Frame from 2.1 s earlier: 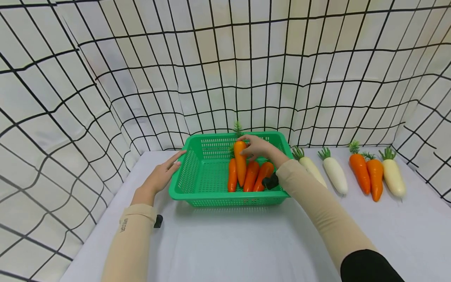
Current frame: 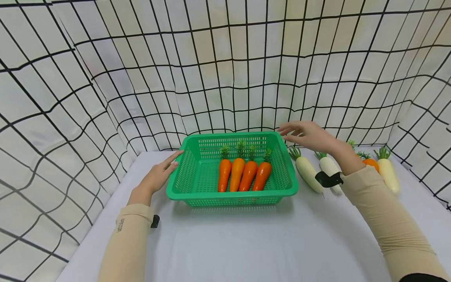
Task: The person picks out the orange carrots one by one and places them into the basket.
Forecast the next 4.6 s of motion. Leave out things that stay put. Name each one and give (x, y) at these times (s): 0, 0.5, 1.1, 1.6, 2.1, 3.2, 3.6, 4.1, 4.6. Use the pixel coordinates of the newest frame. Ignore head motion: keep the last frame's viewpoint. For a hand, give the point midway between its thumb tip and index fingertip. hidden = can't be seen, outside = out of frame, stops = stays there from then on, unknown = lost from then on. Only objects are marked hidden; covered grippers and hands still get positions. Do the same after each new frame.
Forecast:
dark orange carrot: (356, 172) (356, 172) (356, 172) (356, 172) (353, 173) (354, 172) (352, 159) (335, 144) (303, 137)
right hand: (272, 135) (313, 142) (343, 154) (343, 162) (340, 163) (338, 159) (338, 149) (320, 132) (286, 126)

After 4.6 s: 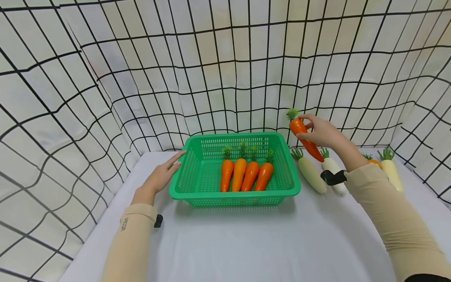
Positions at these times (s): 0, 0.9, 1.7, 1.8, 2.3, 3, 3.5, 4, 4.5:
dark orange carrot: (305, 138) (252, 140) (220, 154) (218, 155) (215, 162) (210, 177) stops
right hand: (288, 127) (236, 128) (206, 143) (204, 144) (203, 150) (206, 167) (208, 152) (232, 141) (279, 142)

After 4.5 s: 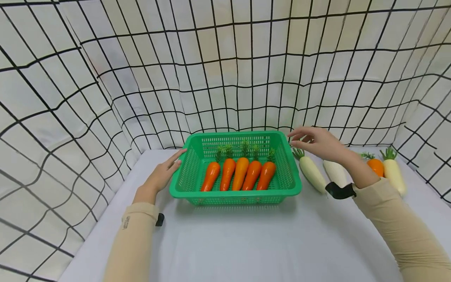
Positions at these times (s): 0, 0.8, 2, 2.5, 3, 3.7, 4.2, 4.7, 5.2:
orange carrot with bent leaves: (377, 171) (377, 171) hidden hidden (369, 166) (332, 145) (297, 141) (265, 139) (241, 143)
right hand: (281, 141) (345, 151) unknown

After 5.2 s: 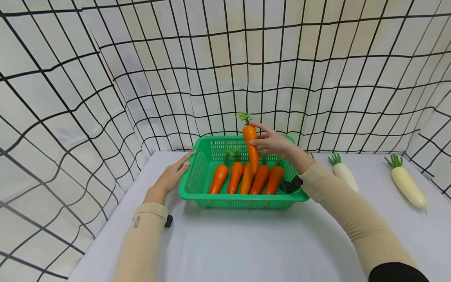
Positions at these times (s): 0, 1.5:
orange carrot with bent leaves: (252, 146) (229, 161)
right hand: (242, 132) (218, 149)

